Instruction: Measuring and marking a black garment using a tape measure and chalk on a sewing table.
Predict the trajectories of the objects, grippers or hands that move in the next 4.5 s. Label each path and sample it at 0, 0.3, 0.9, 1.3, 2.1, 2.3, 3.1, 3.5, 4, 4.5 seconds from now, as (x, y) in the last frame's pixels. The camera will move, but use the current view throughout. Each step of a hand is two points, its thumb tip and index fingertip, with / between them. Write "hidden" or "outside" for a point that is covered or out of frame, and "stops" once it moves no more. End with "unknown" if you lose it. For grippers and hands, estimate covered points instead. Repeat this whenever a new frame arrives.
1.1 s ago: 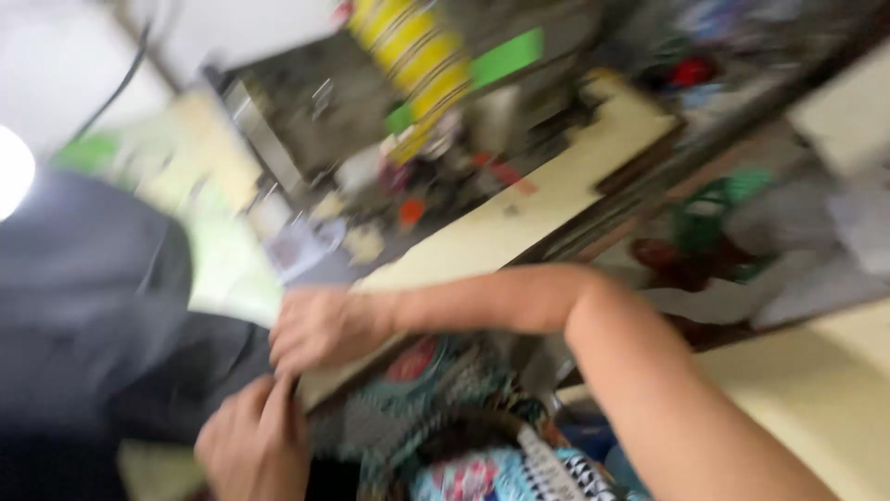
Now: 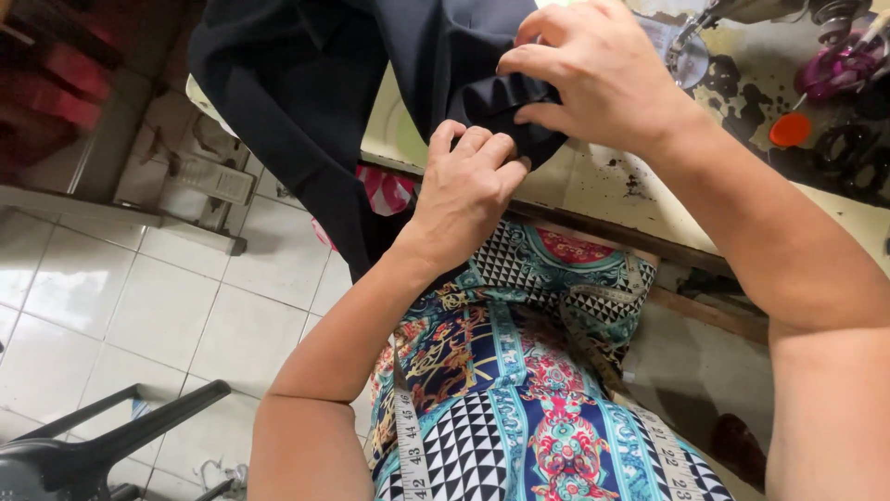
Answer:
left hand: (507, 164)/(516, 168) (505, 165)/(521, 168) (509, 156)/(517, 166) (522, 159)/(514, 165) (515, 156)/(505, 154) (489, 161)/(515, 150) (483, 169)/(506, 163) (492, 169)/(510, 152) (505, 152)/(509, 148) (496, 150)/(502, 154)
right hand: (522, 110)/(513, 71) (542, 27)/(553, 42) (541, 159)/(538, 148) (535, 156)/(536, 144) (538, 153)/(535, 125) (533, 152)/(536, 122) (536, 148)/(543, 128) (534, 145)/(543, 127) (532, 147)/(539, 127) (534, 148)/(541, 135)

